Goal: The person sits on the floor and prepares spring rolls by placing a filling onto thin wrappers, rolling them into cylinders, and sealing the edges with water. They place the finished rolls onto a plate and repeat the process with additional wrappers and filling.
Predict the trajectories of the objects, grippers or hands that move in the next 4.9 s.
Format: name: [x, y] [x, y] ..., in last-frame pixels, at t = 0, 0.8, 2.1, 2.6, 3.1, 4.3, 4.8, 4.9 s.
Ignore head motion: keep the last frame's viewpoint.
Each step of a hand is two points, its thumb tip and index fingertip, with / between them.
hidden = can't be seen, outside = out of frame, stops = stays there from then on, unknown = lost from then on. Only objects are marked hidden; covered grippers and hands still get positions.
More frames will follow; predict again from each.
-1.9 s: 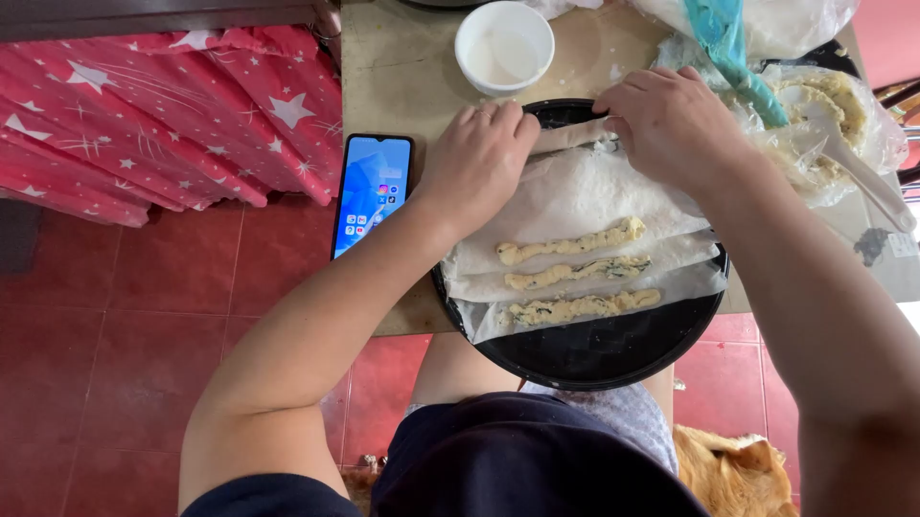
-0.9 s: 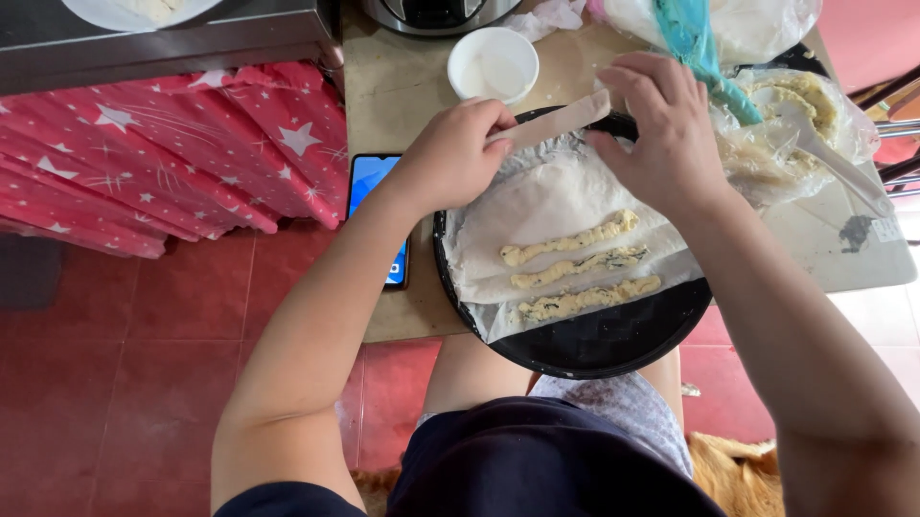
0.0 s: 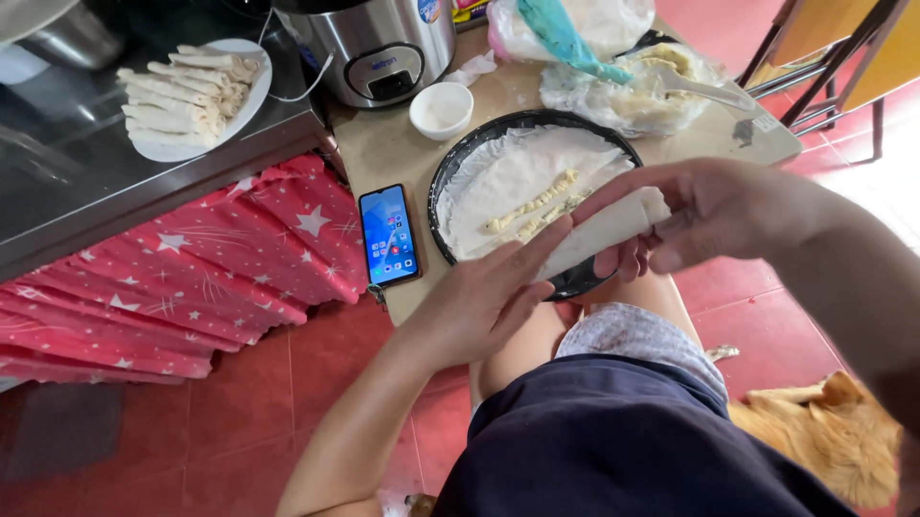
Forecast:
rolled white spring roll: [598, 234] [618, 281] [663, 173] [646, 216] [623, 272] hidden hidden hidden
left hand: [548, 288]/[563, 222] [572, 323]/[585, 283] [579, 163]/[620, 159] [588, 283]/[587, 237] [543, 305]/[511, 240] unknown
right hand: [640, 259]/[586, 225] [602, 303]/[592, 280] [664, 189]/[682, 165] [699, 208]/[700, 180] [610, 277]/[654, 250] unknown

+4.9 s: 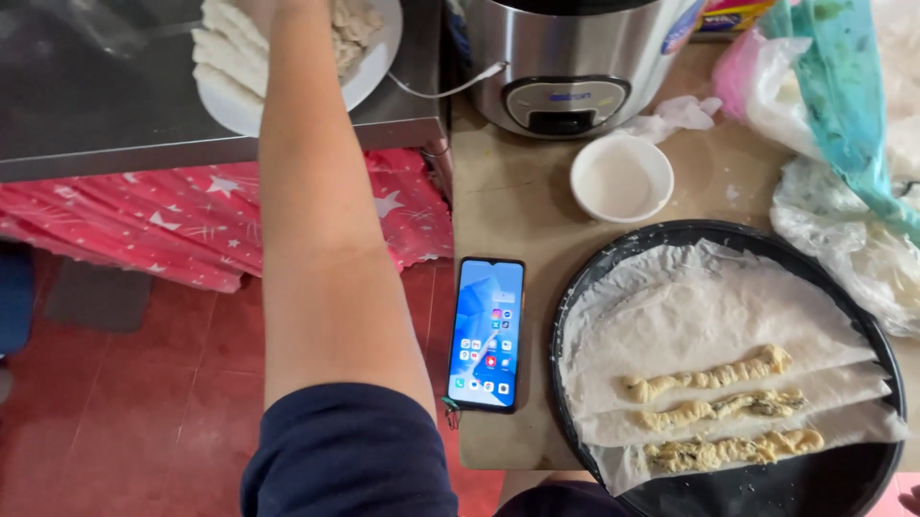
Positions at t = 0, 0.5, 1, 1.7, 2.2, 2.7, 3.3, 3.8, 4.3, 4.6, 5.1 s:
thin spring roll wrapper with filling: [704, 359] [704, 359] [697, 348] [717, 339] [711, 339] [710, 340] [720, 349] [709, 348] stops

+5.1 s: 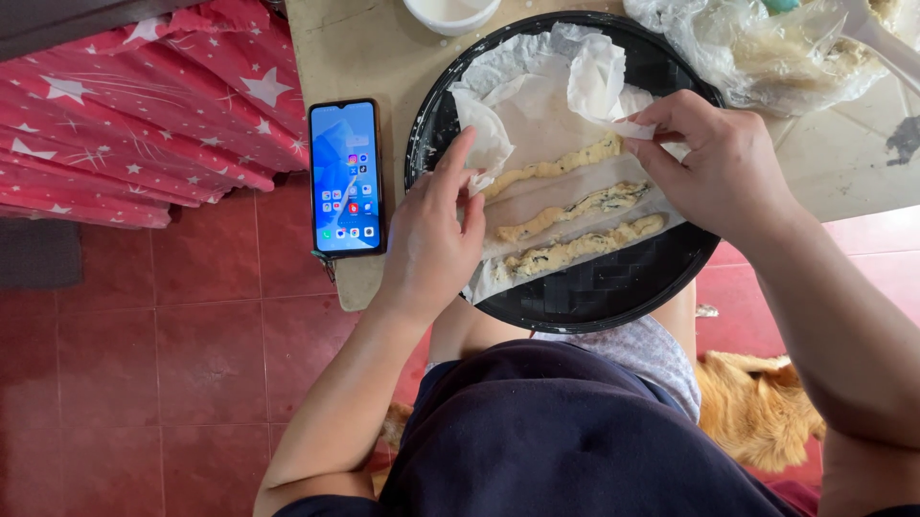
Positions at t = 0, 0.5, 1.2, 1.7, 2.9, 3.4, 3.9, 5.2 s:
left hand: [474, 198]/[471, 134] [481, 199]/[490, 140] [474, 208]/[502, 168] [472, 198]/[502, 167] [486, 182]/[496, 175] [464, 186]/[467, 162] [456, 196]/[456, 177] [479, 201]/[494, 178]
right hand: [636, 142]/[646, 123] [631, 149]/[633, 135] [622, 161]/[605, 143] [626, 159]/[602, 138] [614, 145]/[610, 143] [623, 130]/[615, 123] [648, 129]/[649, 114] [619, 165]/[602, 146]

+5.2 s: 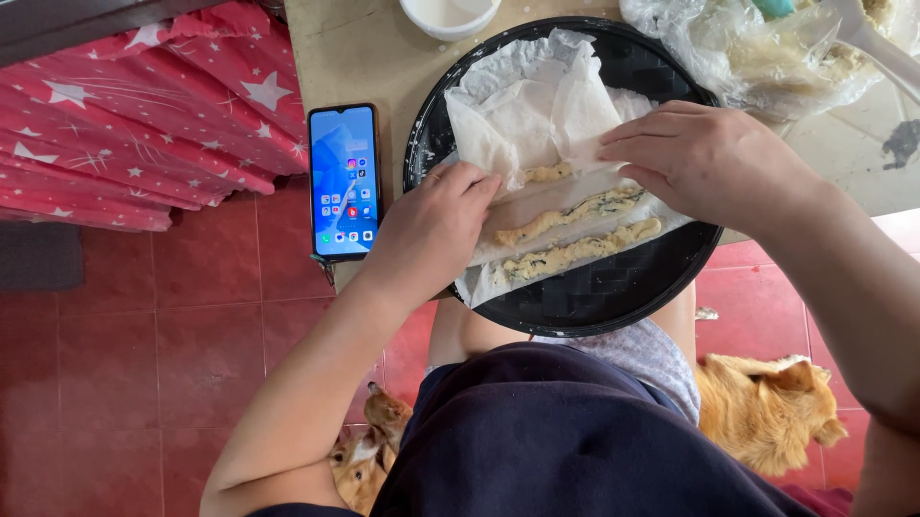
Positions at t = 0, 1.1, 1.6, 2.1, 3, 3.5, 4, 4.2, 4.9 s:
left hand: [480, 204]/[495, 181] [468, 194]/[466, 198] [463, 199]/[457, 209] [485, 201]/[486, 201] [473, 202]/[497, 179] [483, 195]/[500, 170] [466, 176]/[495, 157] [458, 179]/[495, 158] [474, 166]/[471, 149]
right hand: [620, 168]/[602, 149] [656, 131]/[662, 122] [672, 133]/[687, 119] [647, 153]/[652, 139] [622, 166]/[601, 148] [624, 147]/[596, 141] [623, 118]/[585, 126] [623, 115]/[584, 126] [617, 114]/[613, 103]

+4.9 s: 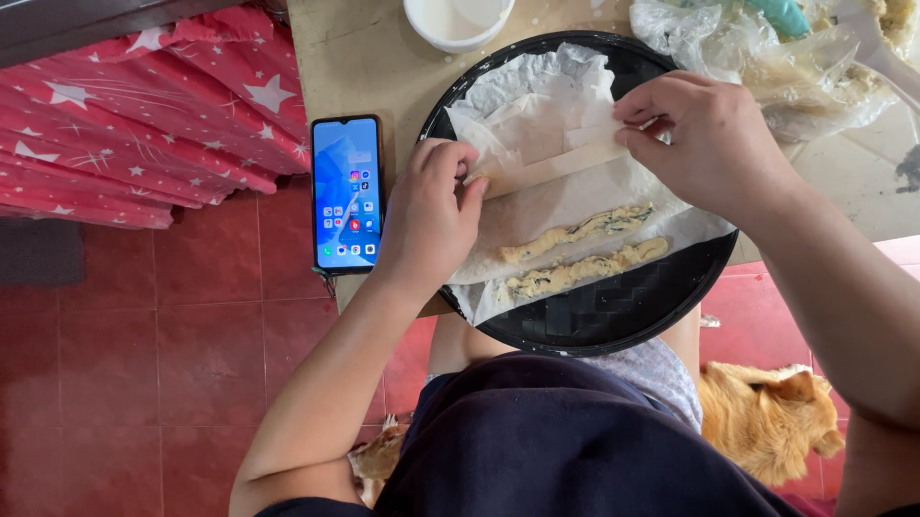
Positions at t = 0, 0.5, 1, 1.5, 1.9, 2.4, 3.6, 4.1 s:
thin spring roll wrapper with filling: [552, 167] [550, 164] [549, 166] [543, 168] [543, 162] [541, 156] [543, 139] [543, 137]
left hand: [477, 182]/[475, 166] [480, 173]/[489, 164] [489, 191]/[500, 160] [477, 199]/[484, 169] [474, 183]/[487, 181] [465, 170]/[486, 173] [464, 155]/[481, 162] [469, 155]/[475, 163]
right hand: [624, 133]/[620, 121] [614, 124]/[605, 120] [611, 165]/[595, 135] [616, 154]/[593, 146] [617, 155]/[592, 142] [615, 141]/[598, 135] [614, 116]/[592, 122] [607, 127]/[588, 119]

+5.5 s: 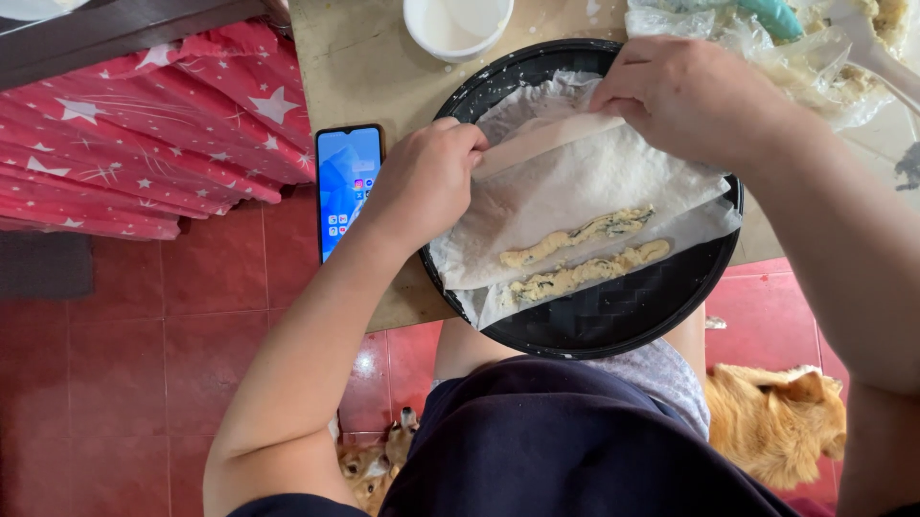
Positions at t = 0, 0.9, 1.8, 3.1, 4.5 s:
left hand: [470, 154]/[481, 159] outside/[464, 28] [502, 20]/[442, 68] [519, 61]/[545, 40] [485, 171]/[501, 144]
right hand: [617, 91]/[594, 105] [509, 232]/[510, 141] [516, 234]/[515, 144] [514, 234]/[515, 141] [597, 120]/[562, 103]

